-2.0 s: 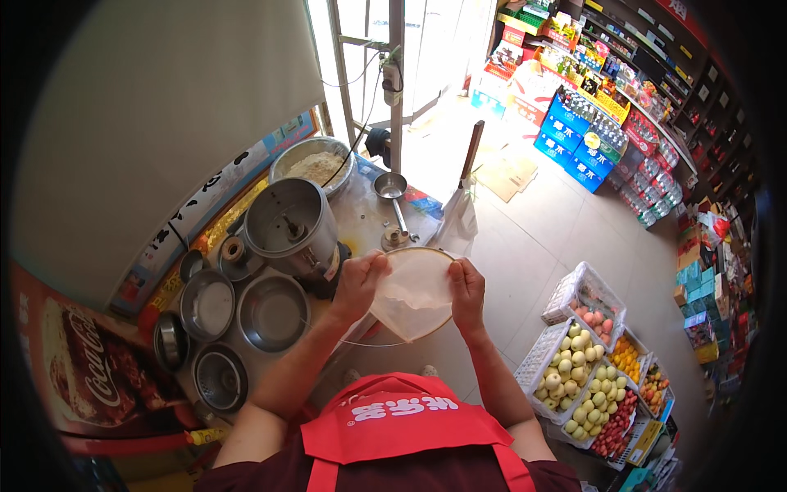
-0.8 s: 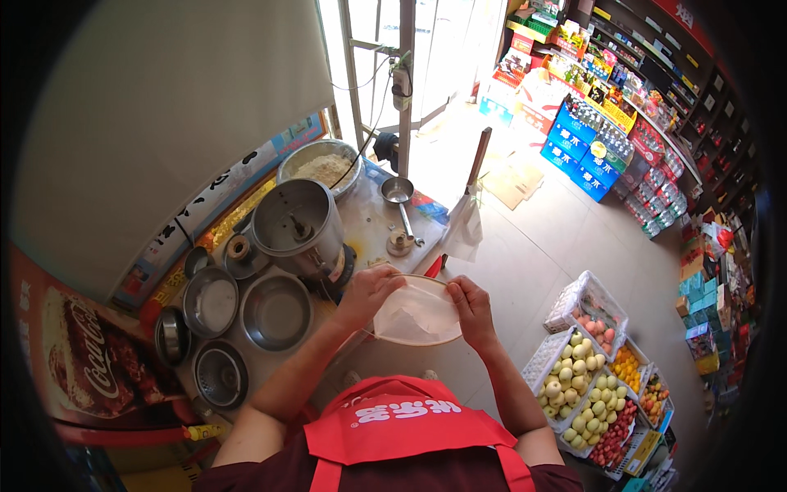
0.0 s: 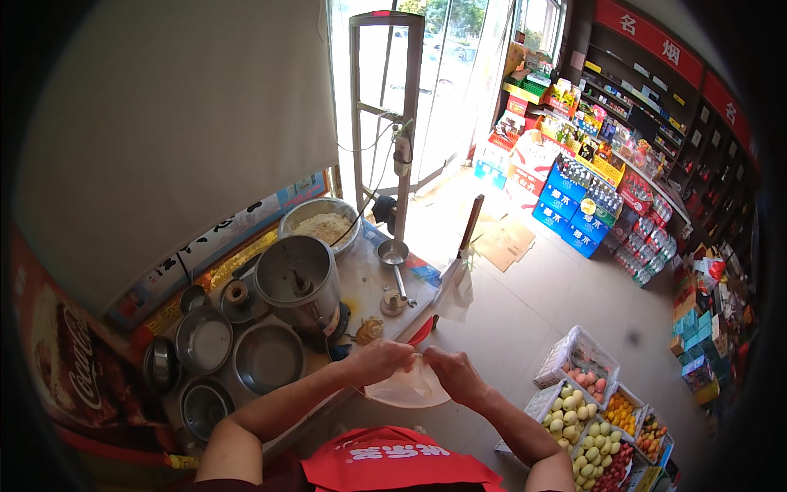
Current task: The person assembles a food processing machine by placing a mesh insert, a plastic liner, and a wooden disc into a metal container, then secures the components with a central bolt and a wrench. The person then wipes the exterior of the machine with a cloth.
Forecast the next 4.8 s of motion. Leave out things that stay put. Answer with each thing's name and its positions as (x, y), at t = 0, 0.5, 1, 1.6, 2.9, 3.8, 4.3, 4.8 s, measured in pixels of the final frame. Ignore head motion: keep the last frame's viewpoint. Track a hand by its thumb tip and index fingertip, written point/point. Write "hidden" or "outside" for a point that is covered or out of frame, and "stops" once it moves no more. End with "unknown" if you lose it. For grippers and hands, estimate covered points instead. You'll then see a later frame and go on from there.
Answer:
white mesh filter liner with tan rim: (409, 380) (407, 356) (418, 382) (416, 357) (403, 336) (394, 350) (400, 363) (395, 335)
left hand: (412, 362)/(404, 363) (397, 330)/(390, 334) (401, 358)/(393, 363) (403, 325)/(396, 336) (390, 297)/(388, 318) (392, 311)/(394, 308) (407, 329)/(401, 335) (370, 285)/(377, 301)
right hand: (427, 361)/(427, 359) (459, 334)/(452, 329) (446, 358)/(447, 361) (451, 325)/(453, 327) (457, 328)/(442, 335) (440, 331)/(430, 324) (439, 341)/(422, 325) (446, 317)/(437, 312)

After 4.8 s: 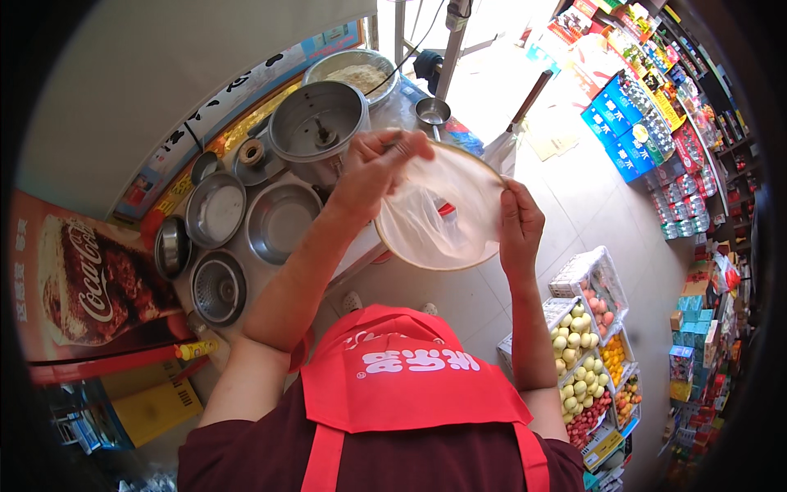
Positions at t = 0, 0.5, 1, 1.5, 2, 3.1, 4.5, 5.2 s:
white mesh filter liner with tan rim: (441, 207) (429, 232) (434, 237) (437, 250) (436, 246) (446, 251) (436, 170) (432, 242)
left hand: (419, 136)/(425, 158) (447, 195)/(447, 202) (428, 180)/(437, 177) (456, 201)/(452, 198) (443, 178)/(443, 173) (457, 191)/(447, 196) (397, 104)/(405, 132) (437, 188)/(440, 179)
right hand: (505, 196)/(493, 187) (483, 209)/(478, 186) (489, 220)/(475, 187) (491, 227)/(474, 196) (494, 228)/(478, 190) (495, 220)/(477, 182) (509, 188)/(505, 166) (480, 208)/(467, 191)

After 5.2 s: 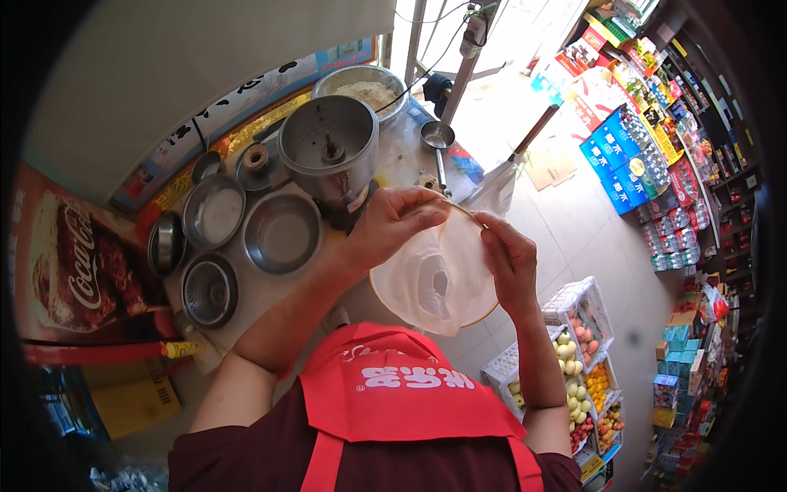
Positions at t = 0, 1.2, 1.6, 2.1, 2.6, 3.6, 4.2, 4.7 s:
white mesh filter liner with tan rim: (437, 267) (424, 214) (438, 250) (437, 265) (433, 257) (449, 238) (404, 246) (434, 212)
left hand: (446, 216)/(449, 208) (406, 151)/(413, 171) (442, 215)/(443, 201) (450, 226)/(448, 232) (440, 213)/(440, 233) (424, 241)/(447, 226) (341, 270)/(341, 267) (227, 320)/(234, 319)
right hand: (484, 238)/(473, 220) (505, 226)/(503, 209) (477, 232)/(467, 219) (476, 248)/(461, 228) (462, 234)/(461, 231) (503, 227)/(496, 231) (445, 232)/(444, 243) (466, 208)/(463, 216)

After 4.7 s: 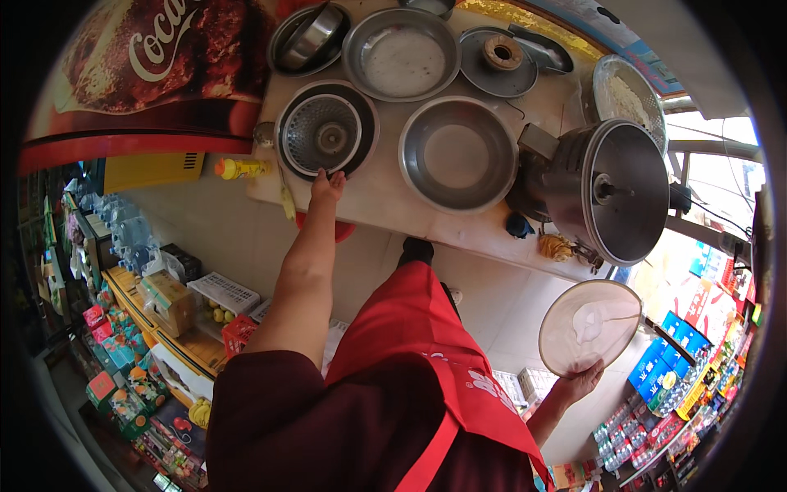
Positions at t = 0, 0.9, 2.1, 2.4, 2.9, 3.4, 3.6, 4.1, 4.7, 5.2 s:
white mesh filter liner with tan rim: (589, 327) (583, 344) (574, 347) (575, 348) (586, 351) (600, 362) (605, 354) (636, 322) (628, 327) (627, 321)
perforated metal basket insert: (325, 133) (468, 150) (484, 150) (482, 148) (474, 146) (455, 153) (451, 156) (452, 108) (655, 208) (637, 200)
left hand: (318, 166)/(325, 168) (425, 172)/(425, 175) (445, 132)/(441, 110) (435, 141)/(435, 119) (436, 146)/(431, 133) (415, 148)/(415, 154) (406, 173)/(416, 175) (421, 158)/(447, 152) (607, 155)/(609, 143) (606, 146)/(607, 139)
right hand: (603, 362)/(595, 360) (591, 380)/(590, 372) (581, 385)/(580, 377) (579, 386)/(578, 379) (588, 390)/(586, 385) (600, 404)/(594, 400) (606, 398)/(600, 394) (636, 370)/(634, 362) (628, 371)/(625, 366) (628, 367)/(626, 361)

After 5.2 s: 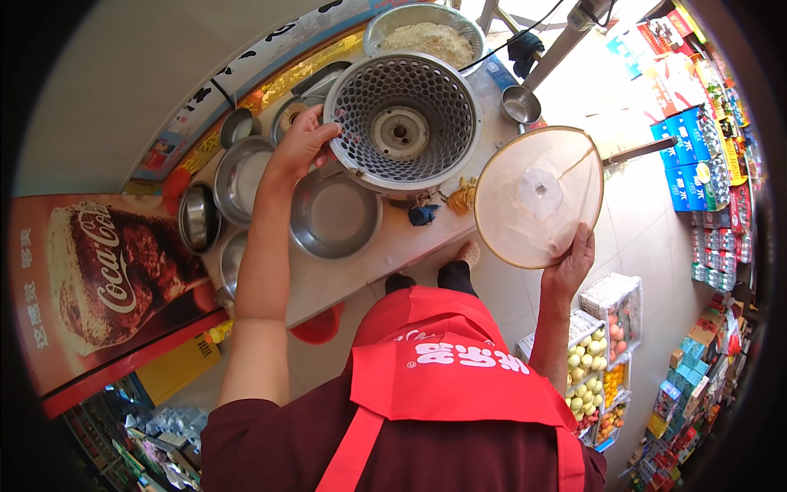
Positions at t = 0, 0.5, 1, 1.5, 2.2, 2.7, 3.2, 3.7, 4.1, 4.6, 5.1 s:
white mesh filter liner with tan rim: (539, 196) (534, 197) (531, 201) (533, 202) (525, 198) (529, 196) (531, 191) (540, 181) (507, 164) (429, 117) (398, 120)
left hand: (340, 126)/(343, 117) (358, 164)/(361, 124) (376, 191)/(380, 175) (393, 183)/(387, 151) (416, 197)/(418, 174) (378, 188)/(378, 175) (398, 192)/(393, 171) (382, 190)/(377, 174) (407, 185)/(390, 154) (391, 147)/(376, 114) (358, 138)/(334, 107)
right hand: (586, 227)/(579, 225) (579, 229)/(572, 228) (577, 232)/(570, 230) (578, 236)/(571, 231) (572, 229)/(565, 224) (575, 227)/(568, 222) (578, 221)/(571, 218) (584, 214)/(578, 204) (565, 189)/(557, 184) (488, 131)/(504, 77) (450, 120)/(438, 80)

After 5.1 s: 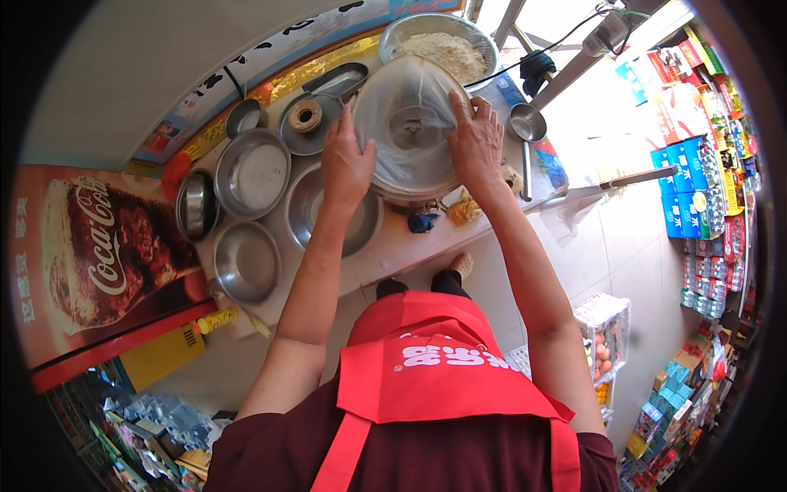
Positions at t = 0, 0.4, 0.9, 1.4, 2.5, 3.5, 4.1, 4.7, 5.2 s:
left hand: (369, 141)/(349, 108) (368, 153)/(352, 120) (366, 147)/(353, 116) (368, 149)/(369, 117) (365, 145)/(363, 115) (396, 151)/(390, 146) (402, 155)/(399, 152) (405, 153)/(404, 154) (390, 141)/(393, 144)
right hand: (461, 132)/(454, 92) (455, 143)/(450, 106) (452, 132)/(444, 102) (450, 121)/(440, 97) (384, 160)/(401, 168) (409, 174)/(420, 163) (419, 163)/(433, 168) (421, 159)/(432, 166) (399, 160)/(400, 161)

